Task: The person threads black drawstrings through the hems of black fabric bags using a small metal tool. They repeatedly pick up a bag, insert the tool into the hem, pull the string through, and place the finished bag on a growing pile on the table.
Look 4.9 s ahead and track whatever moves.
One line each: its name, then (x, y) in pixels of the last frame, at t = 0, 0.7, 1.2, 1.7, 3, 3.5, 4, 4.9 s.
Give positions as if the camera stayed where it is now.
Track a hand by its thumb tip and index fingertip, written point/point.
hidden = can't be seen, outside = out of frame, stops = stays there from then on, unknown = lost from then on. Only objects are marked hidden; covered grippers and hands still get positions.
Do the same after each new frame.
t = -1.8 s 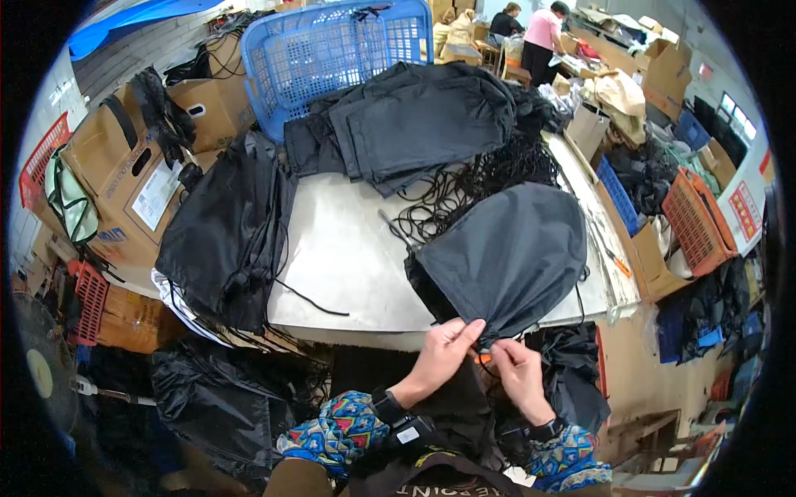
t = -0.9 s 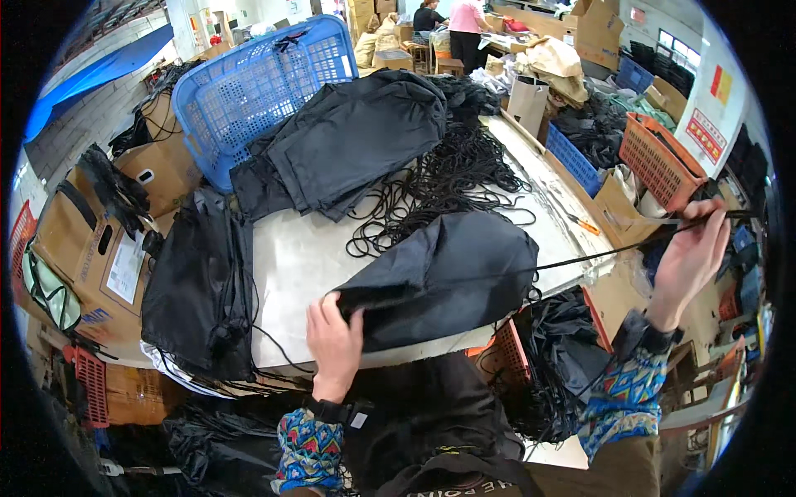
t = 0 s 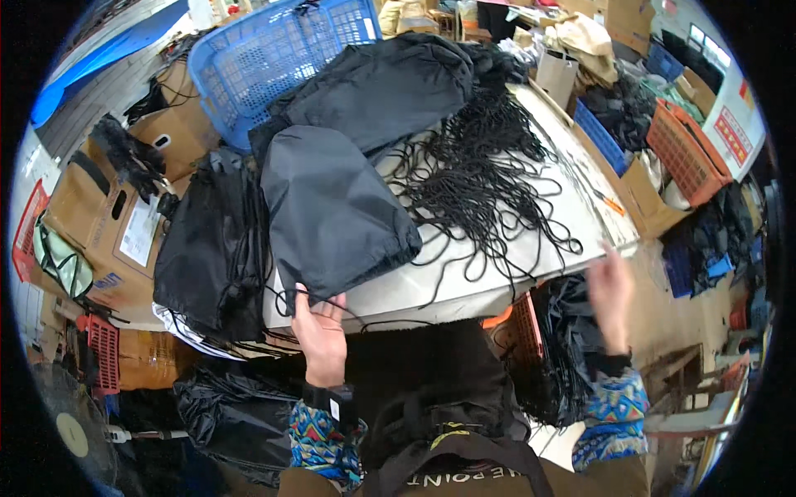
thin metal threading tool: (604, 236) (509, 264) (523, 228) (465, 310) (447, 334) (448, 337) (443, 355) (491, 300)
black drawstring: (348, 316) (293, 316) stops
black drawstring: (442, 276) (442, 276) (426, 290) (436, 286) (428, 283) (424, 286) (412, 333) (499, 320)
left hand: (291, 287)/(304, 280) (292, 291)/(276, 275) (389, 323)/(393, 316) (424, 322)/(425, 317) (410, 319)/(419, 316) (419, 327)/(422, 320) (403, 308)/(411, 305) (478, 331)/(484, 336)
right hand: (593, 268)/(601, 245) (503, 271)/(504, 258) (527, 239)/(519, 226) (477, 331)/(465, 317) (462, 353)/(451, 346) (466, 353)/(455, 342) (467, 367)/(460, 356) (518, 340)/(518, 343)

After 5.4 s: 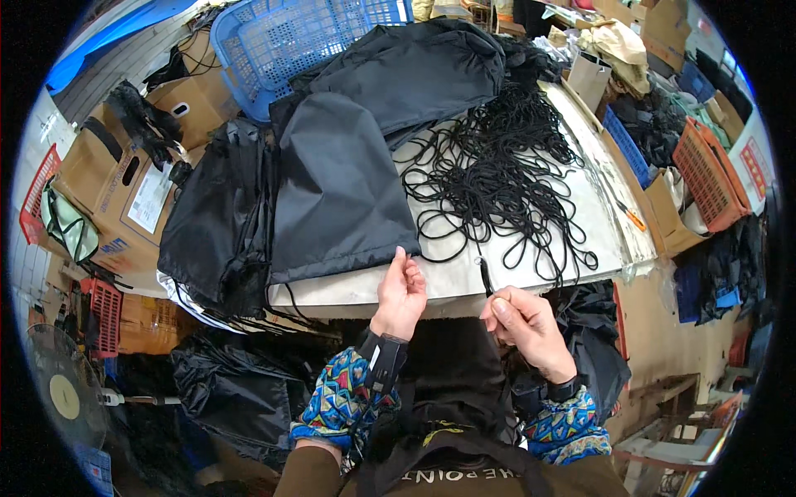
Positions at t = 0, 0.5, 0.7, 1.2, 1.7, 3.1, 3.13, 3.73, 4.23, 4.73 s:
black fabric bag: (338, 193) (354, 216) (351, 218) (351, 220) (326, 215) (429, 174) (438, 164) (462, 193) (455, 212) (450, 206)
thin metal threading tool: (486, 283) (417, 280) (407, 285) (509, 341) (501, 307) (322, 162) (335, 147) (691, 344) (479, 288) (485, 272)
black drawstring: (486, 283) (425, 286) (418, 288) (483, 276) (424, 290) (320, 239) (327, 232) (422, 285) (481, 293) (487, 277)
left hand: (398, 247)/(405, 258) (384, 291)/(386, 298) (391, 298)/(398, 300) (393, 289)/(398, 294) (357, 269)/(366, 277) (470, 275)/(466, 288) (477, 277)/(470, 288) (362, 243)/(372, 235) (424, 338)/(429, 336) (438, 307)/(441, 315)
right hand: (496, 306)/(485, 315) (423, 305)/(423, 291) (418, 307)/(418, 294) (443, 322)/(453, 322) (496, 317)/(483, 297) (471, 262)/(474, 244) (466, 230)/(464, 199) (718, 336)/(719, 325) (482, 299)/(475, 305) (492, 293)/(489, 285)

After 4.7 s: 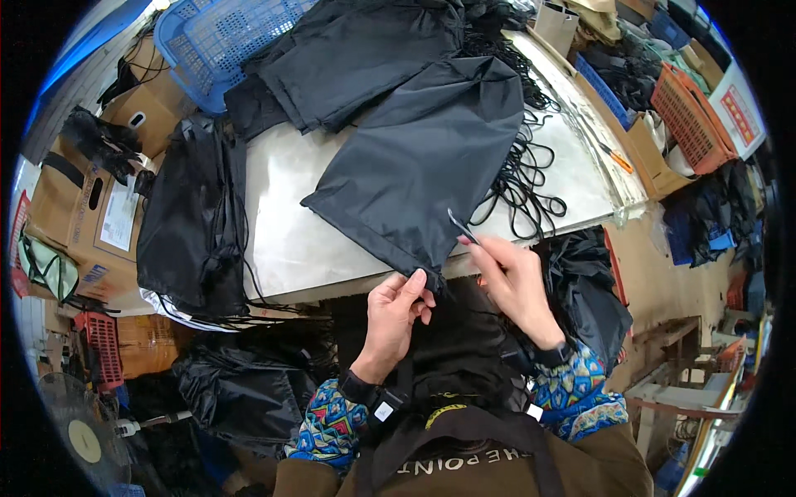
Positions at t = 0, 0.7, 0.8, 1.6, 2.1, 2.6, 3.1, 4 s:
thin metal threading tool: (465, 230) (517, 314) (516, 313) (459, 268) (534, 319) (536, 322) (536, 322) (510, 290)
black drawstring: (468, 235) (445, 273) (444, 272) (451, 262) (449, 274) (450, 272) (446, 280) (451, 263)
left hand: (420, 274)/(424, 283) (420, 259)/(421, 274) (417, 255)/(420, 272) (411, 259)/(421, 266) (419, 258)/(421, 265) (398, 250)/(409, 256) (410, 254)/(413, 265) (379, 235)/(391, 248)
right hand: (476, 252)/(471, 244) (476, 303)/(468, 278) (474, 302)/(466, 277) (461, 276)/(464, 270) (464, 287)/(472, 286) (466, 287)/(472, 280) (463, 294)/(472, 294) (526, 310)/(523, 299)

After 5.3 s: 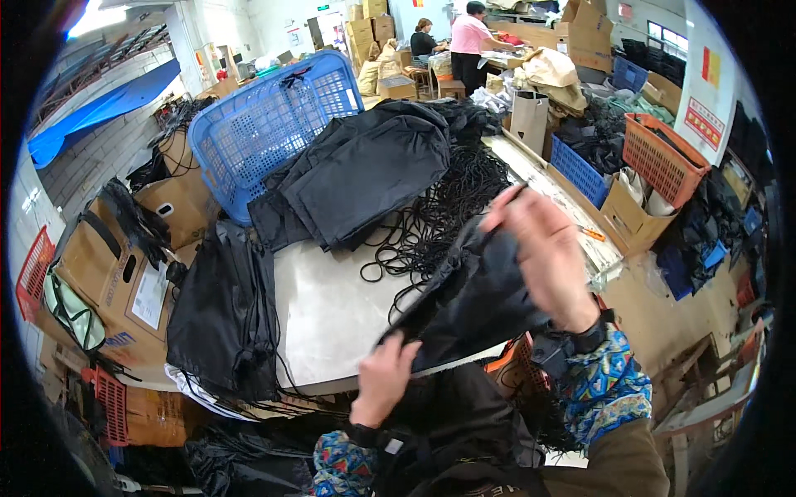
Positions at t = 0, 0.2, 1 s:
black fabric bag: (473, 298) (438, 334) (411, 372)
thin metal threading tool: (512, 199) (676, 200) (662, 263)
black drawstring: (460, 255) (550, 254) (561, 287)
left hand: (408, 345)/(402, 334) (332, 339)/(324, 343) (310, 322)/(314, 320)
right hand: (542, 201)/(524, 195) (699, 182)/(693, 173) (675, 277)/(672, 264)

